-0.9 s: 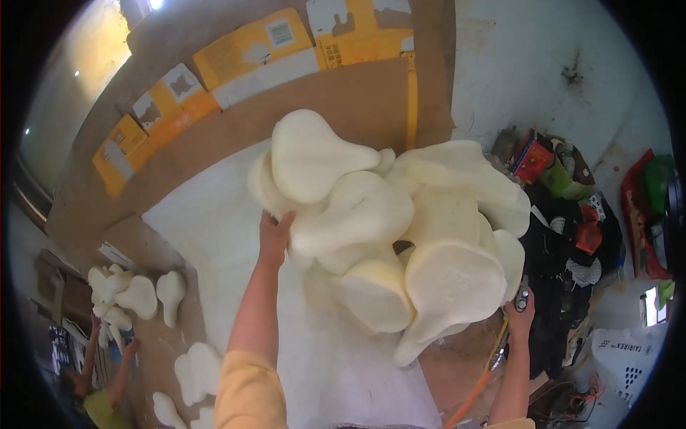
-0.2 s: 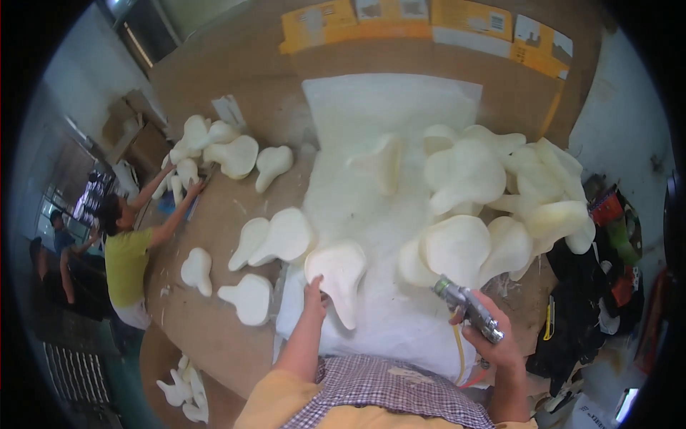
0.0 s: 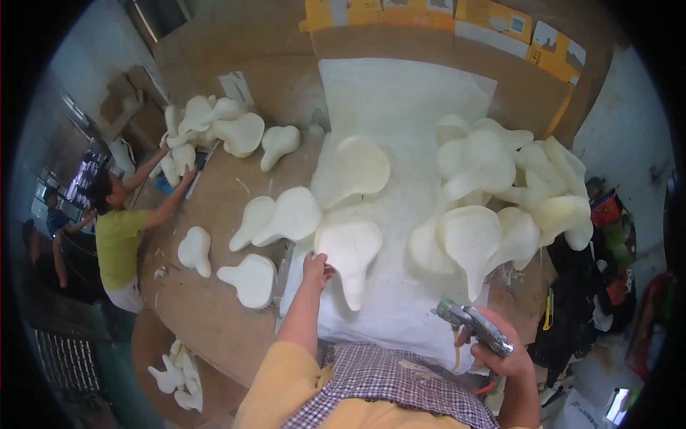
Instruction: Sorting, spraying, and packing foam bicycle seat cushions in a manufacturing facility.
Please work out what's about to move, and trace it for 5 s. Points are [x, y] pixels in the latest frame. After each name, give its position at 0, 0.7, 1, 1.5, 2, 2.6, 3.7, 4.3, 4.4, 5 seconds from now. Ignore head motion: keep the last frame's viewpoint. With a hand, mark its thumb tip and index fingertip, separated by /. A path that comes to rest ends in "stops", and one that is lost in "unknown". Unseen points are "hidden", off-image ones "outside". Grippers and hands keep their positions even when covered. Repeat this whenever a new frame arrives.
metal spray gun: [474, 324] [471, 329] [476, 315] [523, 348] [508, 339] [473, 302] [441, 253] [448, 269] [445, 273] [430, 308]
white foam seat cushion: [349, 250] [307, 250] [178, 311] hidden hidden hidden hidden hidden hidden hidden
white foam seat cushion: [469, 239] [469, 239] [469, 239] [475, 237] [372, 227] [181, 327] hidden hidden hidden hidden
white foam seat cushion: [357, 169] [357, 169] [357, 169] [357, 169] [357, 169] [357, 169] [332, 152] [318, 239] [314, 264] [298, 296]
left hand: [322, 256]/[314, 250] [284, 268]/[273, 260] [178, 331]/[183, 322] [446, 241]/[429, 223] [344, 241]/[321, 225] [197, 345]/[196, 353] [366, 187]/[358, 173] [343, 264]/[345, 261] [340, 279]/[342, 275] [333, 286]/[333, 273]
right hand: [471, 351]/[470, 312] [463, 354]/[468, 316] [466, 336]/[472, 298] [512, 366]/[524, 331] [500, 361]/[505, 327] [472, 319]/[468, 296] [437, 263]/[437, 242] [443, 282]/[442, 257] [440, 288]/[438, 262] [426, 324]/[424, 307]

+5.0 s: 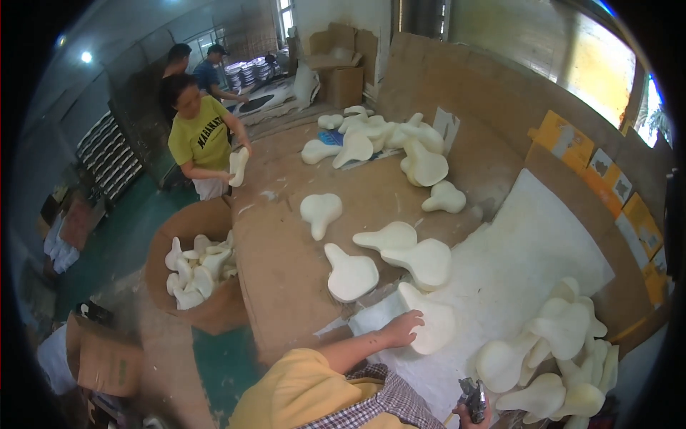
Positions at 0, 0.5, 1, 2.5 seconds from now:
metal spray gun: [473, 398] [472, 407] outside outside
white foam seat cushion: [429, 321] [427, 321] [455, 320] [407, 236]
left hand: [414, 332]/[422, 324] [415, 338]/[404, 339] [422, 334]/[419, 321] [545, 309]/[549, 292]
right hand: [462, 406]/[468, 394] [460, 415]/[471, 400] outside/[480, 426] outside

